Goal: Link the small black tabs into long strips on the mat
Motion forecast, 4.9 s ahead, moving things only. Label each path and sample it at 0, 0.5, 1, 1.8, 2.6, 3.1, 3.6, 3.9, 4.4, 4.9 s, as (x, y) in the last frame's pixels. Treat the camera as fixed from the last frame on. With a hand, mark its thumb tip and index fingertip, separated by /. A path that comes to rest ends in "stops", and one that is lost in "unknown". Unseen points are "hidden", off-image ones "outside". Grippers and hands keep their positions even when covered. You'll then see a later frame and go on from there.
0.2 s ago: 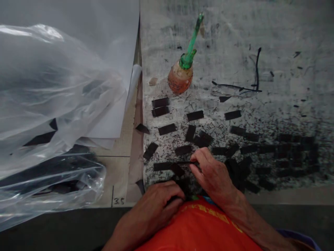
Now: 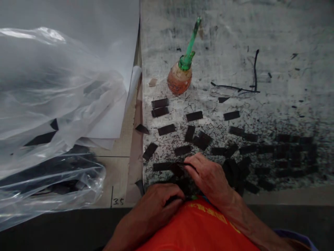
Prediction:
bunch of small black tabs: (173, 199) (164, 190) (163, 194) (163, 193) (163, 193) (169, 183) hidden hidden hidden hidden
small black tab: (184, 165) (192, 162) (189, 158) (191, 157) stops
small black tab: hidden hidden hidden hidden hidden hidden (206, 141) (205, 134) stops
left hand: (181, 201)/(186, 206) (172, 188)/(177, 190) (170, 195)/(176, 196) (171, 194)/(174, 200) (170, 194)/(176, 197) (181, 181)/(184, 185) (191, 151)/(196, 148) (189, 152)/(206, 140) (184, 151)/(202, 136) (184, 151)/(201, 135)
right hand: (188, 166)/(184, 163) (195, 165)/(192, 161) (192, 166)/(191, 163) (178, 170)/(180, 170) (186, 168)/(181, 164) (183, 185)/(178, 181) (216, 146)/(213, 148) (211, 138)/(208, 141) (210, 137)/(208, 141) (212, 137)/(209, 137)

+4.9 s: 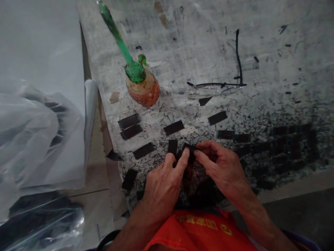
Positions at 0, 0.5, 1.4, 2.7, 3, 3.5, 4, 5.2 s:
left hand: (170, 171)/(186, 149) (171, 170)/(186, 149) (175, 168)/(187, 150) (174, 162)/(185, 146) (176, 162)/(187, 149) (167, 177)/(177, 162) (171, 204)/(174, 182) (117, 172)/(118, 152)
right hand: (198, 152)/(196, 150) (198, 154)/(199, 157) (201, 168)/(191, 156) (201, 167)/(192, 157) (203, 168)/(193, 160) (203, 170)/(194, 163) (188, 205)/(181, 201) (190, 187)/(186, 180)

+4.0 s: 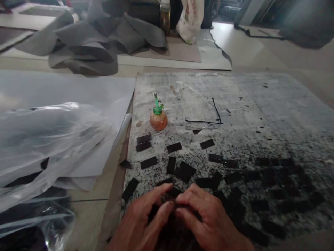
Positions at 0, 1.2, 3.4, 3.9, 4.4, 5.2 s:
left hand: (165, 205)/(170, 188) (126, 175)/(131, 161) unknown
right hand: (180, 209)/(174, 208) (184, 202)/(181, 196) outside outside (289, 230)/(278, 228) (296, 231)/(277, 229)

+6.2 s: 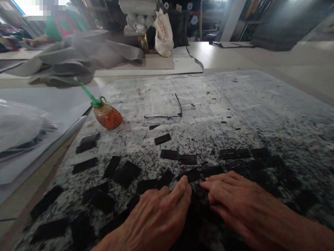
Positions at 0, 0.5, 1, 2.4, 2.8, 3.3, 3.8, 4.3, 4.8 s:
left hand: (172, 208)/(194, 192) (158, 189)/(178, 184) (164, 185)/(184, 169) (159, 175)/(182, 166) (160, 176)/(183, 164) (159, 175)/(183, 162) (158, 176)/(183, 164) (157, 176)/(182, 164) (156, 174)/(183, 164)
right hand: (216, 201)/(207, 205) (200, 158)/(201, 159) (194, 155)/(193, 156) (194, 155)/(191, 156) (194, 156)/(191, 157) (200, 147)/(200, 150) (197, 156)/(199, 162) (200, 158)/(198, 158) (201, 166)/(195, 168)

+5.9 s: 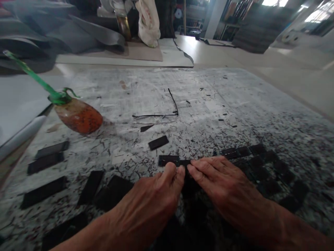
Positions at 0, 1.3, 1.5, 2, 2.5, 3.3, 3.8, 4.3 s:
bunch of small black tabs: hidden hidden hidden hidden (182, 241) outside (165, 219) hidden
small black tab: (186, 164) (187, 165) (188, 165) (192, 166) (193, 172) (197, 188) (197, 188) hidden
small black tab: hidden hidden hidden hidden hidden hidden (195, 218) (170, 167)
left hand: (163, 190)/(182, 176) (171, 181)/(184, 173) (174, 180)/(183, 176) (173, 177)/(180, 177) (216, 198)/(210, 171) (213, 226)/(221, 234) (197, 237)/(188, 229) (120, 205)/(148, 198)
right hand: (203, 180)/(188, 171) (200, 183)/(189, 170) (203, 183)/(190, 170) (213, 176)/(200, 165) (199, 224)/(189, 217) outside (202, 229)/(207, 239) (181, 167)/(187, 177)

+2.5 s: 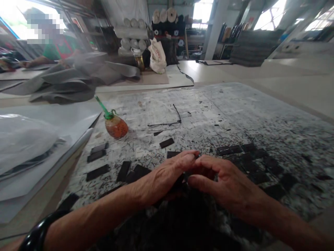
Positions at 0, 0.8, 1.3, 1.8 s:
bunch of small black tabs: (180, 183) (181, 198) (172, 180) hidden
small black tab: hidden hidden (190, 180) (176, 157)
left hand: (194, 155)/(199, 153) (198, 178)/(204, 185) (189, 186)/(186, 188) (144, 176)/(161, 176)
right hand: (190, 178)/(185, 178) (196, 197)/(193, 201) (194, 186)/(198, 194) (183, 157)/(187, 163)

